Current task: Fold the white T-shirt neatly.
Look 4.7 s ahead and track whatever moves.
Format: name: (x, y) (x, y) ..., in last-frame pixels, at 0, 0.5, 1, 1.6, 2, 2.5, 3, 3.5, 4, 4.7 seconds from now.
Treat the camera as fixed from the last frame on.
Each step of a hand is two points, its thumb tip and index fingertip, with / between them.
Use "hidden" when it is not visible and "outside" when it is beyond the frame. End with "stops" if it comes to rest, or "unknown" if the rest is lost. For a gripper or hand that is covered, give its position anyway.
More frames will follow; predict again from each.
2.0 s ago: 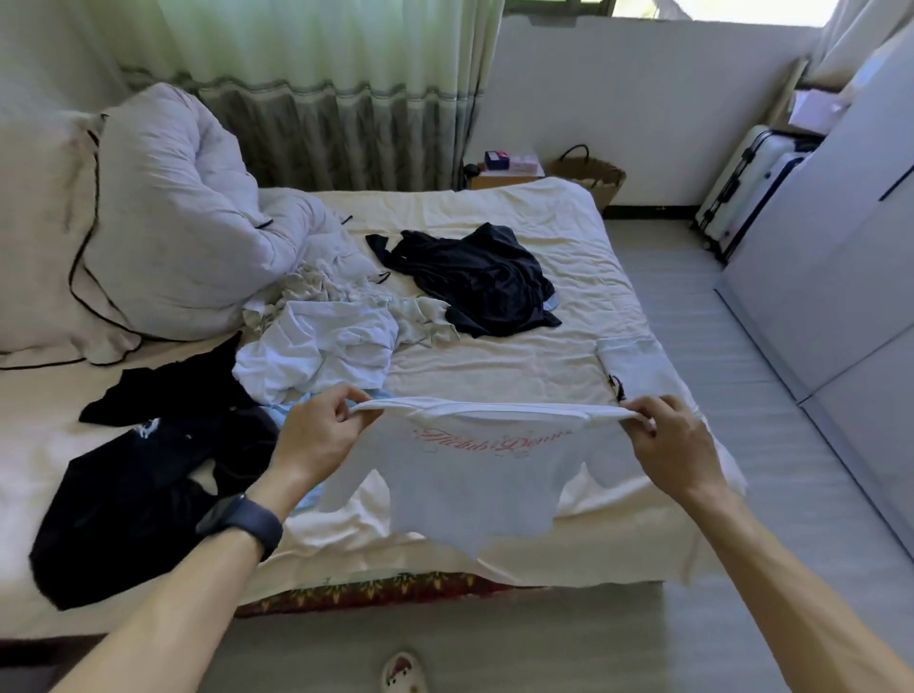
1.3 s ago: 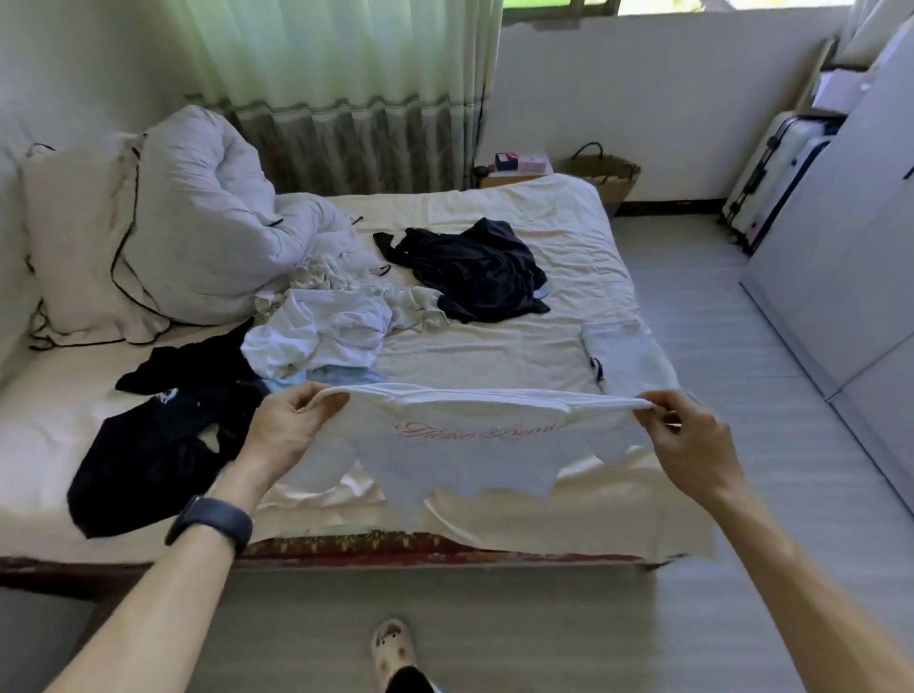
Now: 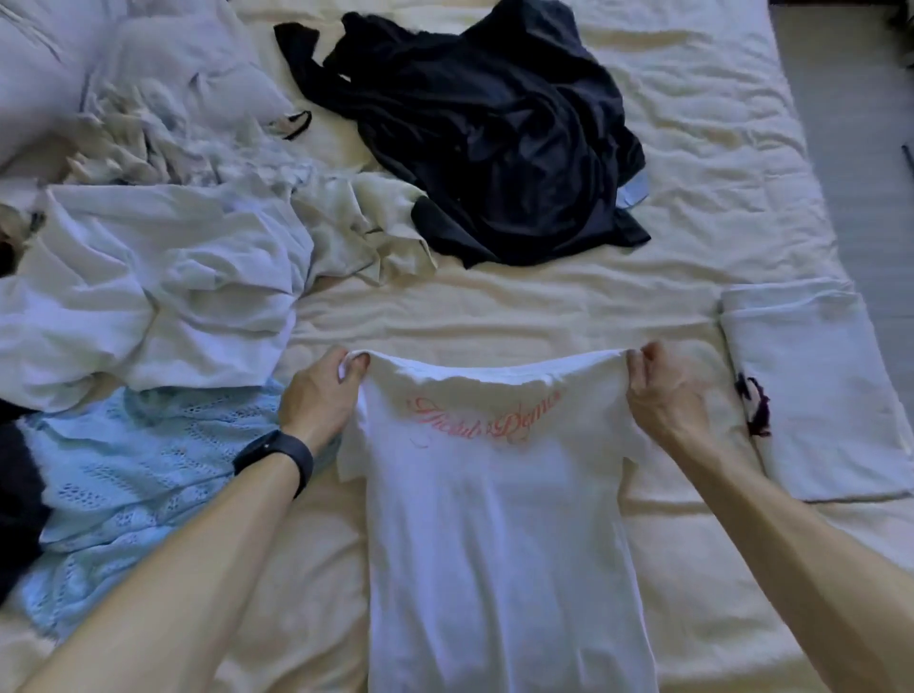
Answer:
white T-shirt with pink lettering: (500, 522) (499, 489) (521, 501) (573, 494) (577, 482) (587, 485) (519, 499) (526, 489) (516, 489) (511, 491)
left hand: (361, 354)/(348, 379) (381, 348)/(368, 333) (577, 423)/(578, 382) (659, 387)/(654, 369) (674, 369)/(666, 358) (622, 361)/(645, 360) (571, 361)/(540, 336) (595, 354)/(582, 353) (603, 355)/(579, 346) (491, 415)/(478, 391)
right hand: (636, 353)/(639, 373) (607, 335)/(623, 344) (666, 390)/(684, 394) (637, 427)/(654, 418) (665, 447)/(674, 446) (630, 448)/(640, 430) (584, 449)/(573, 456) (608, 438)/(614, 459) (583, 439)/(578, 463) (533, 484)/(540, 507)

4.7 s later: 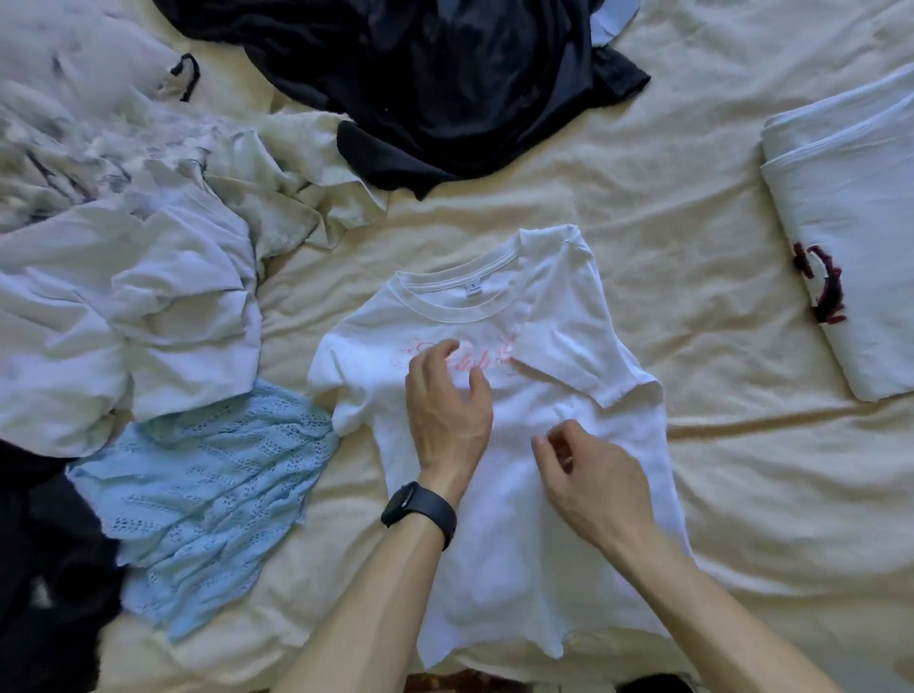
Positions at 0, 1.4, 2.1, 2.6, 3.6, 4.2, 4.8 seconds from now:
white T-shirt with pink lettering: (511, 450) (377, 496) (475, 462) (458, 452) (495, 438) (499, 444) (512, 494)
left hand: (472, 371)/(452, 346) (304, 429)/(302, 442) (396, 442)/(382, 410) (367, 439)/(376, 444) (404, 388)/(397, 340) (423, 626)/(423, 631) (426, 656)/(430, 660)
right hand: (535, 438)/(549, 460) (276, 371)/(257, 376) (363, 335)/(387, 306) (341, 329)/(360, 319) (419, 457)/(422, 408) (669, 618)/(694, 613) (696, 630)/(702, 648)

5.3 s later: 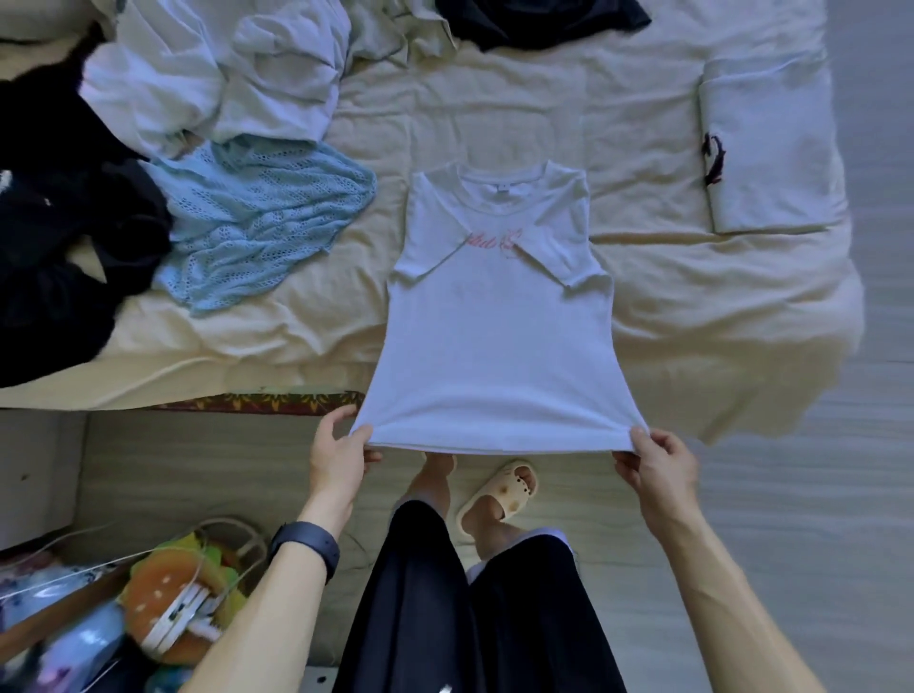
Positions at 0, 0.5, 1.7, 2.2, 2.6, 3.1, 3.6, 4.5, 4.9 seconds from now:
white T-shirt with pink lettering: (500, 307) (495, 264) (497, 238) (498, 238) (497, 245) (497, 245) (497, 245) (485, 237) (455, 246)
left hand: (361, 424)/(358, 407) (368, 262)/(356, 285) (406, 260)/(398, 280) (408, 262)/(384, 248) (441, 224)/(442, 195) (443, 243)/(433, 214) (581, 319)/(587, 289) (561, 252)/(560, 249) (425, 286)/(439, 303)
right hand: (634, 431)/(636, 433) (622, 260)/(620, 270) (580, 269)/(597, 276) (586, 273)/(605, 272) (528, 232)/(540, 199) (572, 277)/(586, 243) (628, 249)/(632, 235) (571, 190)/(578, 177) (457, 184)/(459, 189)

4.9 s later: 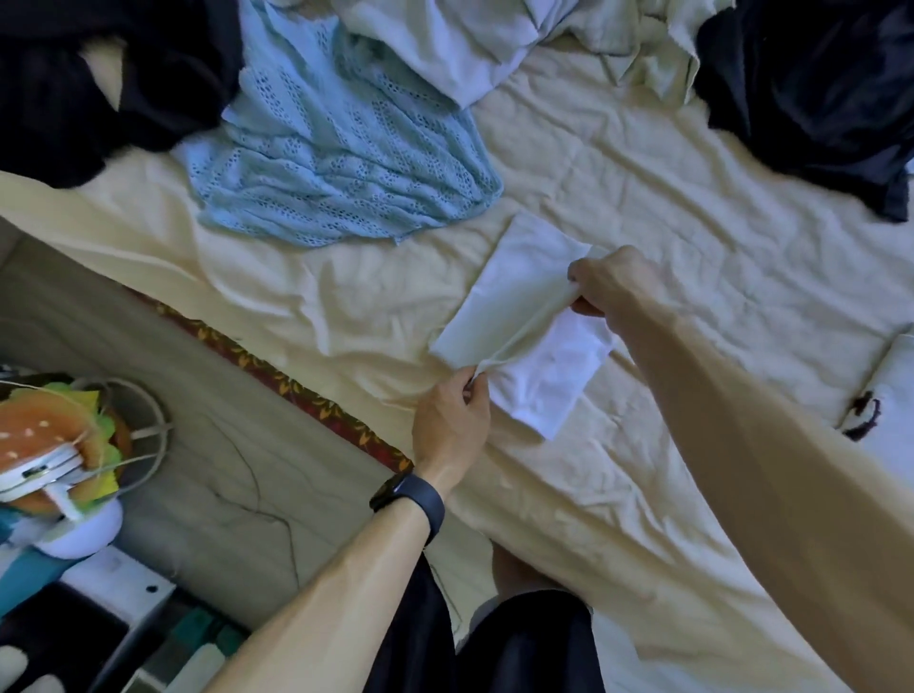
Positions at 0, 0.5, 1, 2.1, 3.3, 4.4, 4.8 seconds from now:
white T-shirt with pink lettering: (531, 326) (518, 328) (523, 310) (518, 319) (851, 441) outside outside
left hand: (477, 373)/(479, 398) (432, 340)/(435, 332) (458, 325)/(441, 302) (588, 294)/(619, 283) (896, 365)/outside outside outside
right hand: (581, 276)/(580, 282) (534, 239)/(529, 245) (573, 298)/(578, 292) (491, 412)/(524, 387) (895, 533)/(908, 537) (861, 503)/(868, 521) outside

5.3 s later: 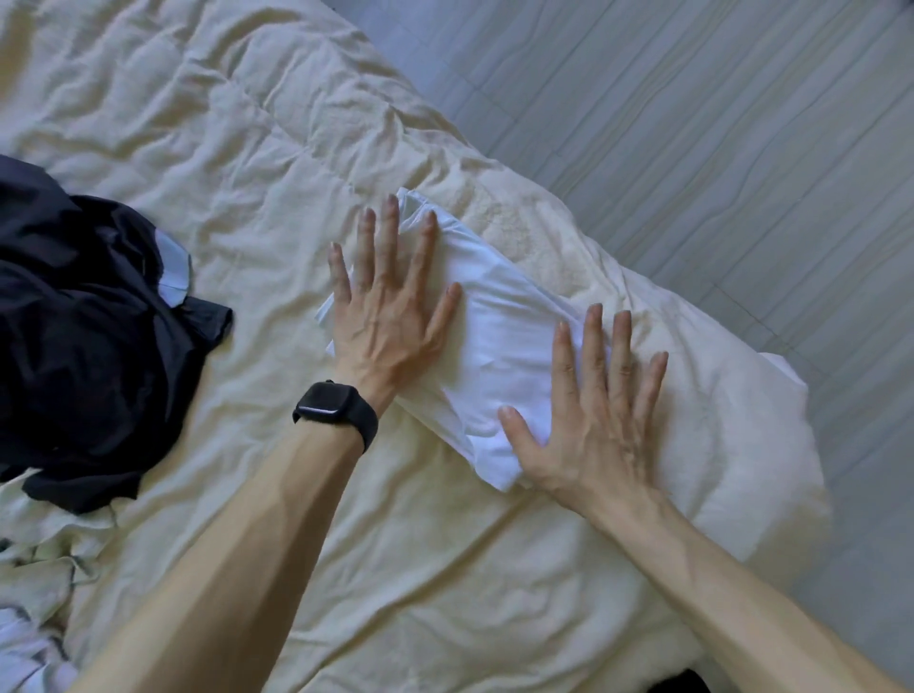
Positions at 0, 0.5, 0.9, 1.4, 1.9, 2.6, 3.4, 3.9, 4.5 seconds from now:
white shirt with three bears: (29, 654) (29, 654) (29, 654) (29, 654) (29, 654) outside outside outside hidden
left hand: (450, 285)/(431, 220) (447, 271)/(434, 217) (370, 499)/(339, 436) outside outside outside outside unknown
right hand: (508, 400)/(574, 322) (467, 434)/(495, 333) (594, 541)/(577, 446) unknown

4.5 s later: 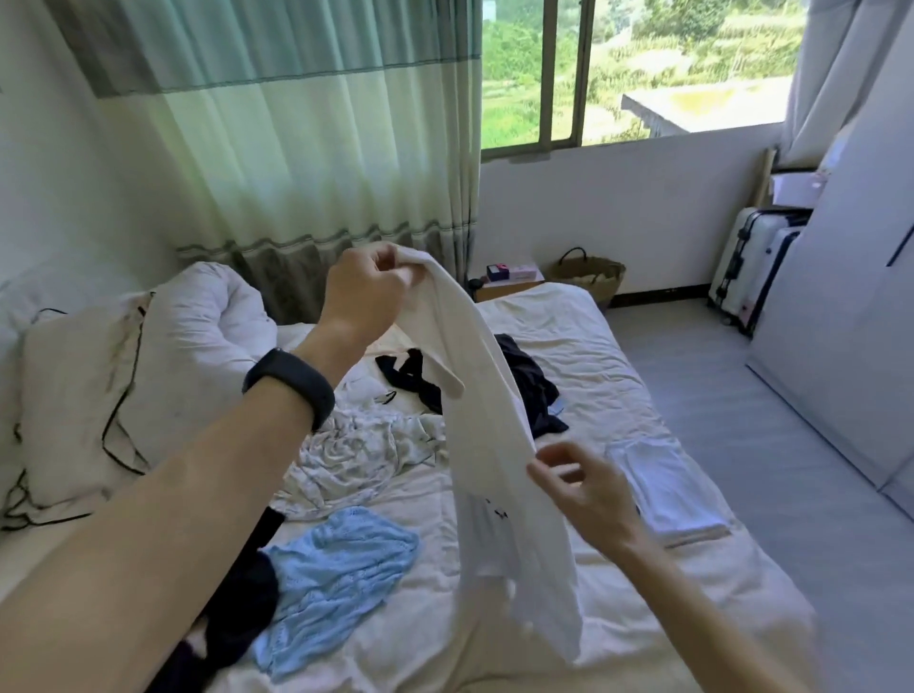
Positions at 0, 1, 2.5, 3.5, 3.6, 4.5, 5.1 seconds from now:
white shirt with three bears: (500, 464) (382, 540) (425, 588) (487, 603) (512, 609) outside outside
left hand: (413, 263)/(425, 266) (305, 494)/(289, 424) (259, 511)/(238, 539) (278, 537)/(282, 539) (299, 548)/(313, 558) (257, 670)/(271, 633) outside/(241, 685)
right hand: (527, 472)/(537, 465) (329, 394)/(315, 400) (468, 513)/(529, 538) (605, 557)/(633, 575) (664, 568)/(670, 587) (813, 652)/(800, 637) (819, 665)/outside

